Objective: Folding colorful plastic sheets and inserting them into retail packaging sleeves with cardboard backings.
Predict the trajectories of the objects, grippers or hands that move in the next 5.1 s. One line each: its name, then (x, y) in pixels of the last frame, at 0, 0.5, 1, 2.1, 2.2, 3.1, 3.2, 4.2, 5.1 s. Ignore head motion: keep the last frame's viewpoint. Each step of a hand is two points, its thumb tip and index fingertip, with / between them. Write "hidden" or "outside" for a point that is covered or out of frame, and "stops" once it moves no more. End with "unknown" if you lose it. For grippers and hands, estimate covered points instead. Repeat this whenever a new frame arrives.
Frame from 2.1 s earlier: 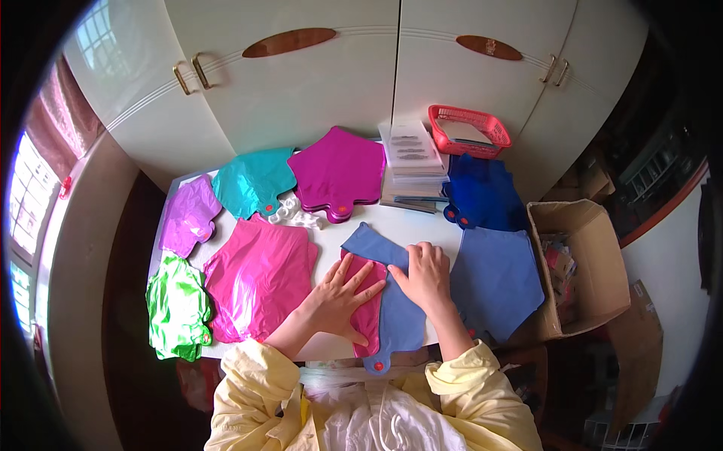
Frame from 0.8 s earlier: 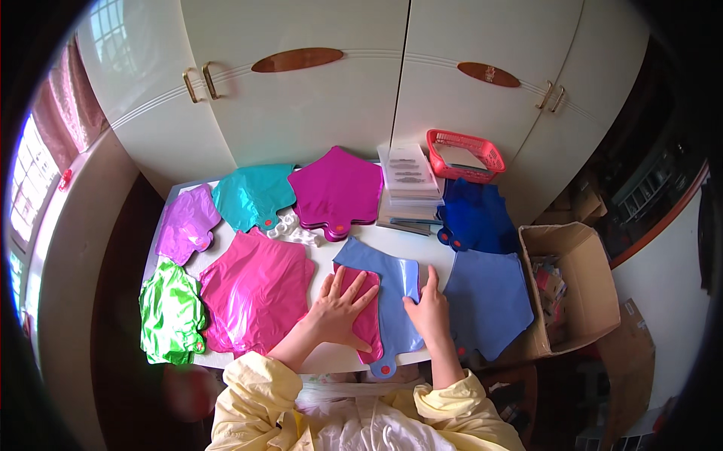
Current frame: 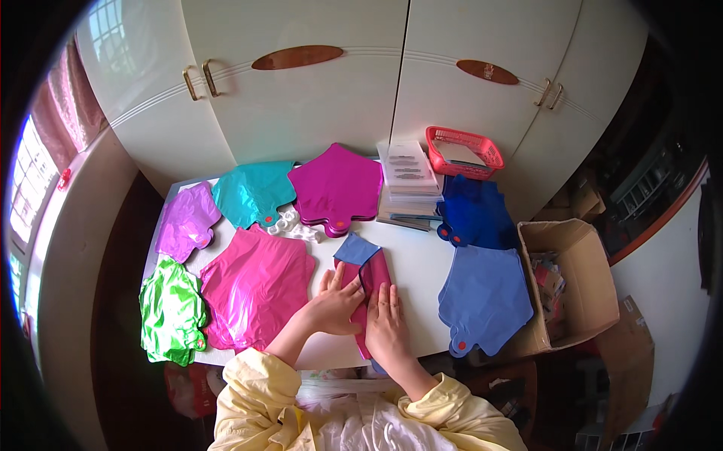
pink and blue foil balloon bundle: (366, 293) (366, 294) (366, 296) (380, 301) (381, 300) (383, 302) (383, 302) (368, 294) (367, 294)
left hand: (358, 324)/(361, 292) (356, 276)/(348, 272) (351, 276)/(345, 273) (375, 294)/(370, 273) (375, 297)/(372, 270) (376, 297)/(374, 269) (375, 297)/(373, 269) (364, 298)/(357, 291) (352, 282)/(346, 276)
right hand: (372, 315)/(377, 290) (371, 315)/(375, 292) (370, 324)/(372, 301) (396, 277)/(418, 256) (400, 266)/(426, 245) (408, 271)/(417, 253) (408, 282)/(424, 266) (373, 316)/(378, 287) (369, 317)/(370, 292)

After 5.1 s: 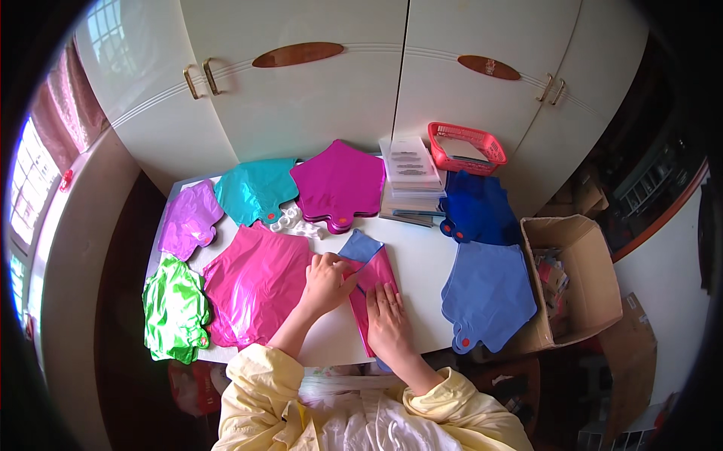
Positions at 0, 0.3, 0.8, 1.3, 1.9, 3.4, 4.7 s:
left hand: (355, 278)/(348, 272) (373, 262)/(363, 261) (384, 255)/(377, 254) (365, 257)/(357, 249) (360, 273)/(350, 271) (355, 276)/(350, 270) (376, 266)/(380, 245)
right hand: (372, 314)/(373, 289) (372, 314)/(372, 289) (373, 316)/(370, 290) (371, 315)/(370, 290) (371, 316)/(368, 294) (371, 319)/(365, 296) (381, 331)/(370, 306)

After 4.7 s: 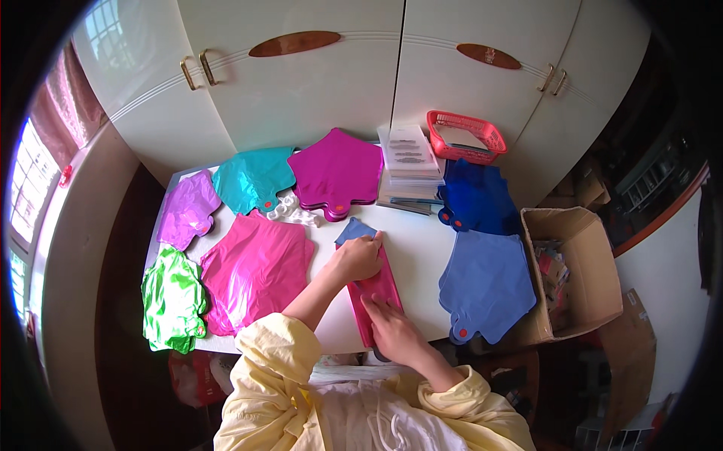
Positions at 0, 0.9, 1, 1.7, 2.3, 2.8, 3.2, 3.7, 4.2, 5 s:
left hand: (374, 255)/(377, 233) (375, 253)/(378, 231) (375, 253)/(378, 231) (377, 255)/(377, 231) (363, 255)/(361, 231) (351, 273)/(316, 234) (357, 281)/(337, 261) (359, 284)/(342, 278) stops
right hand: (378, 320)/(366, 294) (394, 278)/(411, 260) (394, 283)/(412, 264) (405, 320)/(408, 288) (384, 318)/(379, 302) (382, 317)/(375, 301) (381, 317)/(375, 301) (378, 308)/(371, 294) (375, 293)/(369, 288) (375, 298)/(373, 284)

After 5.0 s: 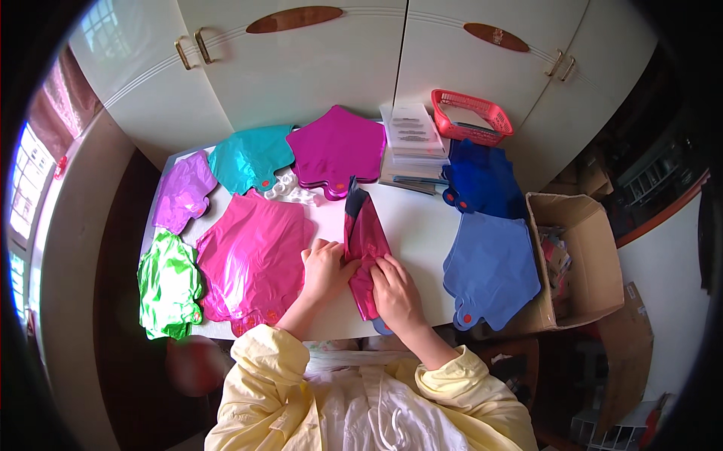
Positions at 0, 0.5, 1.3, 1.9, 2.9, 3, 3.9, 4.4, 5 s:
pink and blue foil balloon bundle: (366, 258) (366, 258) (365, 257) (362, 257) (368, 265) (368, 266) (372, 281) (382, 291) (383, 294)
left hand: (359, 263)/(344, 261) (358, 264)/(344, 260) (356, 265)/(340, 264) (343, 266)/(339, 259) (346, 271)/(345, 264) (349, 271)/(346, 265) (350, 273)/(360, 263) (353, 278)/(359, 267) (354, 307)/(361, 274)

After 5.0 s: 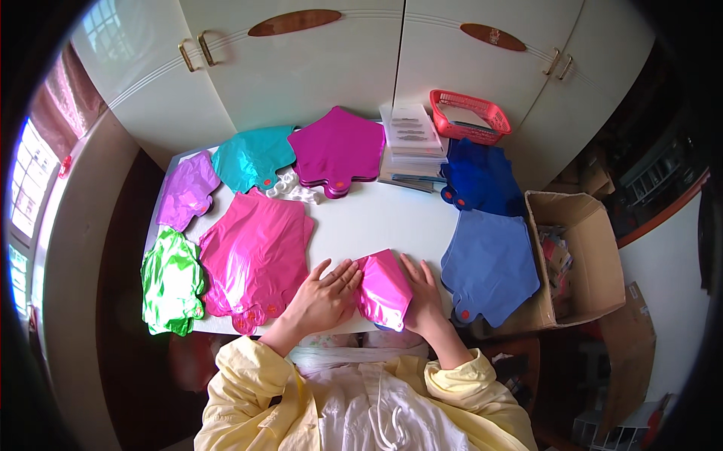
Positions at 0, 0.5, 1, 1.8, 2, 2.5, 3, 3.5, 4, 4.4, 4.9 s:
pink and blue foil balloon bundle: (382, 290) (381, 289) (379, 296) (371, 322) (373, 330) (366, 314) (366, 313) (373, 299) (370, 294) stops
left hand: (353, 303)/(360, 270) (354, 306)/(358, 270) (350, 315)/(356, 273) (344, 331)/(357, 313) (346, 335)/(356, 326) (343, 320)/(335, 324) (342, 315)/(337, 317) (348, 288)/(350, 293) (345, 284)/(347, 287) stops
right hand: (384, 302)/(383, 270) (409, 271)/(397, 250) (392, 279)/(373, 272) (392, 323)/(370, 299) (392, 324)/(371, 309) (384, 316)/(387, 321) (387, 305)/(393, 312) (396, 289)/(398, 295) (402, 279)/(394, 281) (396, 275)/(392, 274) (393, 271)/(390, 277)

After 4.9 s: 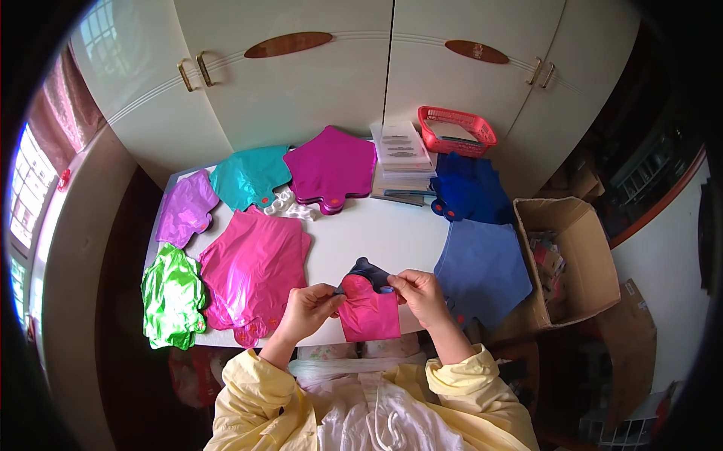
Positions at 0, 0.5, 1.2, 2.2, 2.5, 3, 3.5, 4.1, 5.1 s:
left hand: (340, 297)/(341, 298) (342, 293)/(343, 294) (349, 284)/(344, 276) (347, 289)/(345, 281) (343, 296)/(346, 291) (347, 304)/(346, 301) (343, 305)/(347, 297) (385, 332)/(371, 293) (367, 339)/(352, 297)
right hand: (389, 281)/(386, 287) (390, 291)/(388, 285) (383, 276)/(386, 272) (390, 273)/(391, 273) (395, 275)/(393, 275) (378, 293)/(373, 275) (382, 295)/(378, 284) (385, 301)/(381, 290) (384, 304)/(381, 291)

